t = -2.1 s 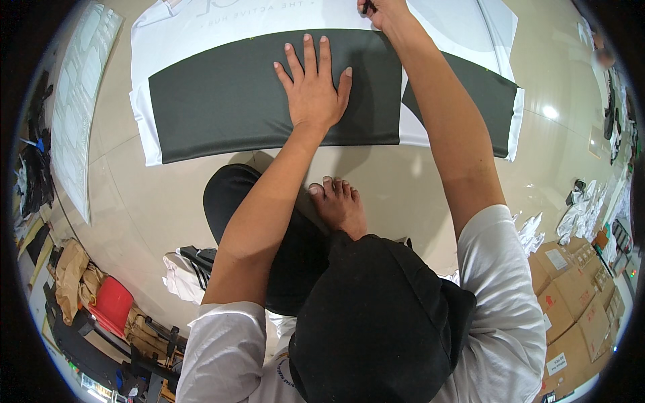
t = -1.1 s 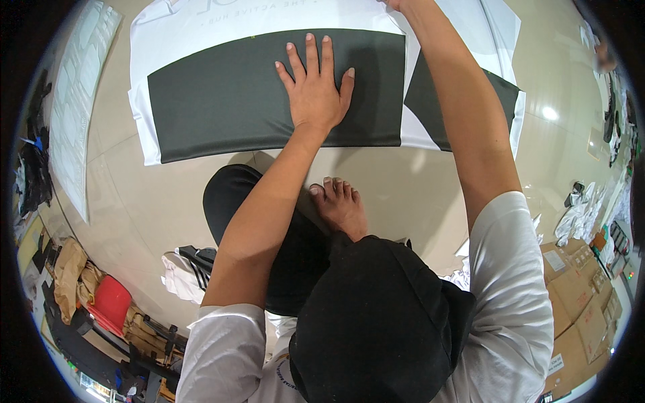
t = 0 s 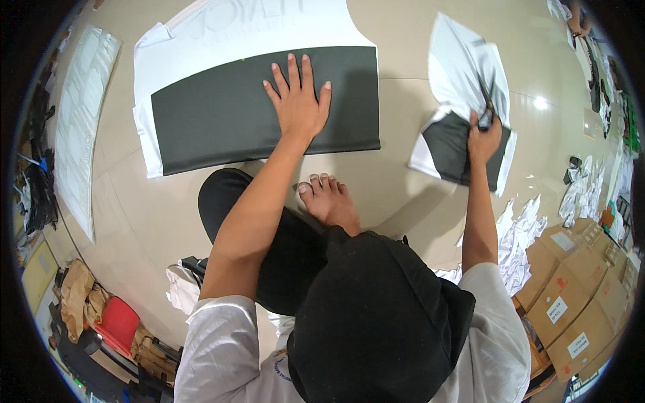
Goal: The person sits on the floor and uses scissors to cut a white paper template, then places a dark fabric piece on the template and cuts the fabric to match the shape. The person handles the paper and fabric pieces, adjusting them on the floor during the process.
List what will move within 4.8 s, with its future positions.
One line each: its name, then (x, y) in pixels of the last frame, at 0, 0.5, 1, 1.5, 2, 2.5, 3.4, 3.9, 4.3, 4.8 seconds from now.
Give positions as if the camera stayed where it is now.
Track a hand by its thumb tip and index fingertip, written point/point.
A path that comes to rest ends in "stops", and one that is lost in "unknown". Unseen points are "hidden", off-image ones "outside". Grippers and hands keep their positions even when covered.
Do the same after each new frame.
black scissors: (488, 105) (498, 191) hidden hidden hidden hidden (420, 226) stops
large white and dark fabric panel with lettering: (264, 62) (264, 62) (326, 76) (319, 72) (319, 69) (321, 82) (372, 54) (379, 45) (381, 36) (402, 34)
small white and dark fabric piece: (466, 113) (505, 183) (493, 185) stops
left hand: (330, 85)/(306, 57) (390, 116)/(377, 85) (237, 104)/(221, 98) (210, 135)/(182, 133) (217, 146)/(203, 149) (210, 153)/(197, 154) outside outside outside (344, 22)/(313, 5)
right hand: (476, 114)/(496, 112) (479, 194)/(489, 189) (424, 226)/(432, 214) (416, 229)/(423, 219) (414, 232)/(419, 226) (436, 164)/(443, 161) outside outside outside (458, 0)/outside

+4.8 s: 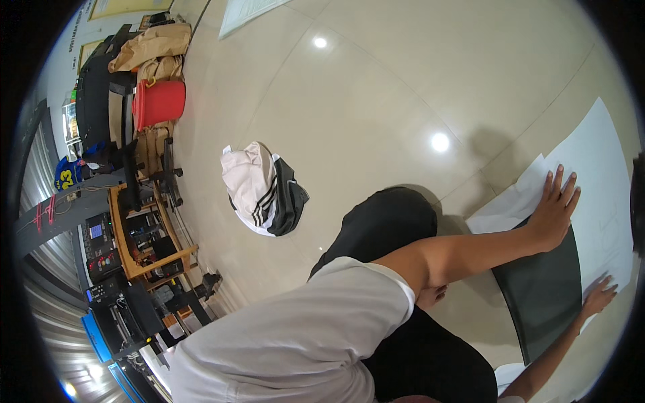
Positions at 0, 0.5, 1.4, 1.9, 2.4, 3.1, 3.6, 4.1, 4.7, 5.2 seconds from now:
left hand: (570, 221)/(578, 187) (529, 215)/(540, 178) (536, 166)/(541, 163) (544, 175)/(545, 169) (534, 157)/(544, 150) (538, 156)/(547, 150) (538, 161)/(547, 149) (536, 160)/(544, 146) (536, 159)/(545, 144) (532, 194)/(543, 165)
right hand: (608, 274)/(618, 282) (567, 310)/(579, 317) (556, 320)/(562, 333) (559, 225)/(580, 216) (551, 208)/(563, 198) (568, 216)/(575, 209) (568, 217)/(576, 211) (568, 216)/(576, 210) (569, 217)/(578, 212) (544, 267)/(562, 274)

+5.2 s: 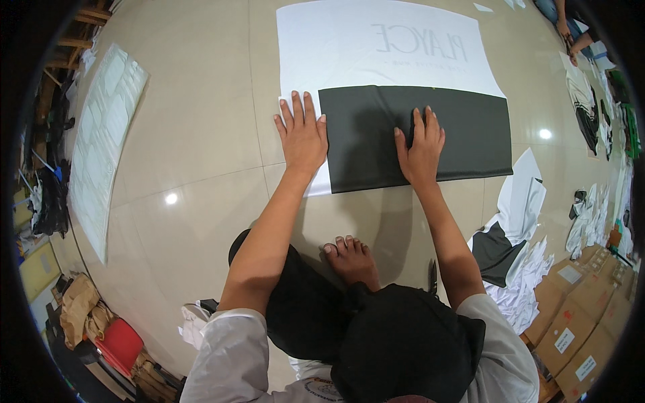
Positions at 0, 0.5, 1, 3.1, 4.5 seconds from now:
black scissors: (433, 278) (433, 278) (433, 278) (441, 300) (351, 253)
large white and dark fabric panel with lettering: (400, 92) (400, 92) (400, 92) (416, 86) (407, 91)
left hand: (322, 118)/(305, 95) (319, 121)/(300, 99) (319, 120)/(299, 98) (295, 137)/(272, 118) (314, 174)/(302, 177)

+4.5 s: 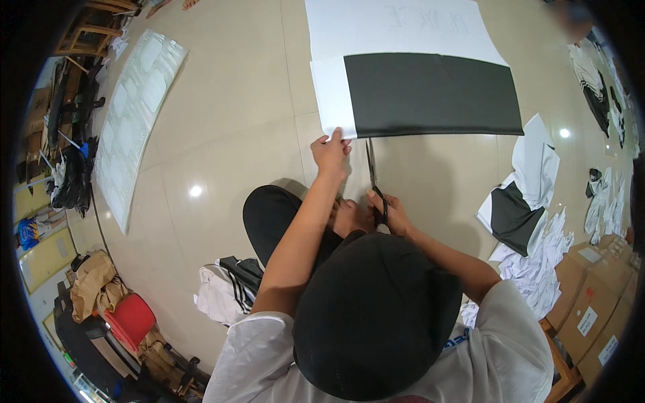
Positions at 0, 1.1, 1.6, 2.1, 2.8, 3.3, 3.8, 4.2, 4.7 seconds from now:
black scissors: (374, 183) (362, 171) (360, 170) (358, 168) stops
left hand: (339, 129)/(328, 135) (357, 135)/(355, 146) stops
right hand: (370, 191)/(370, 207) (362, 185)/(364, 200) (358, 182)/(360, 198) stops

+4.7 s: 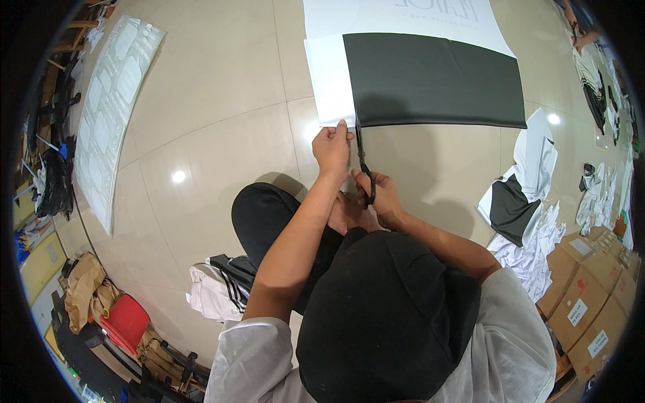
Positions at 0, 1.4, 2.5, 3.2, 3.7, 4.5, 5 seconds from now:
black scissors: (362, 159) (361, 146) (360, 134) (361, 134) (359, 122) (359, 119) (358, 112)
right hand: (356, 171)/(359, 186) (354, 158)/(358, 170) (353, 143)/(357, 157) (353, 146)/(358, 158) (353, 133)/(355, 147) (351, 128)/(355, 144) (349, 122)/(353, 135)

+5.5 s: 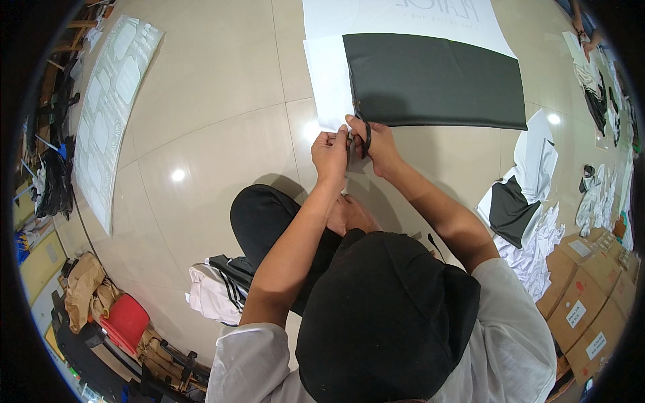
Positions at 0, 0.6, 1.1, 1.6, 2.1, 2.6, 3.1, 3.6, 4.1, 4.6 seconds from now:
black scissors: (358, 110) (356, 102) (356, 102) (355, 94) (354, 88) (355, 86) (356, 81) (355, 76) stops
right hand: (349, 119)/(354, 133) (347, 111)/(354, 124) (347, 110)/(354, 123) (344, 104)/(353, 115) (344, 96)/(352, 109) (343, 95)/(352, 106) (344, 91)/(353, 102) (344, 86)/(353, 98) stops

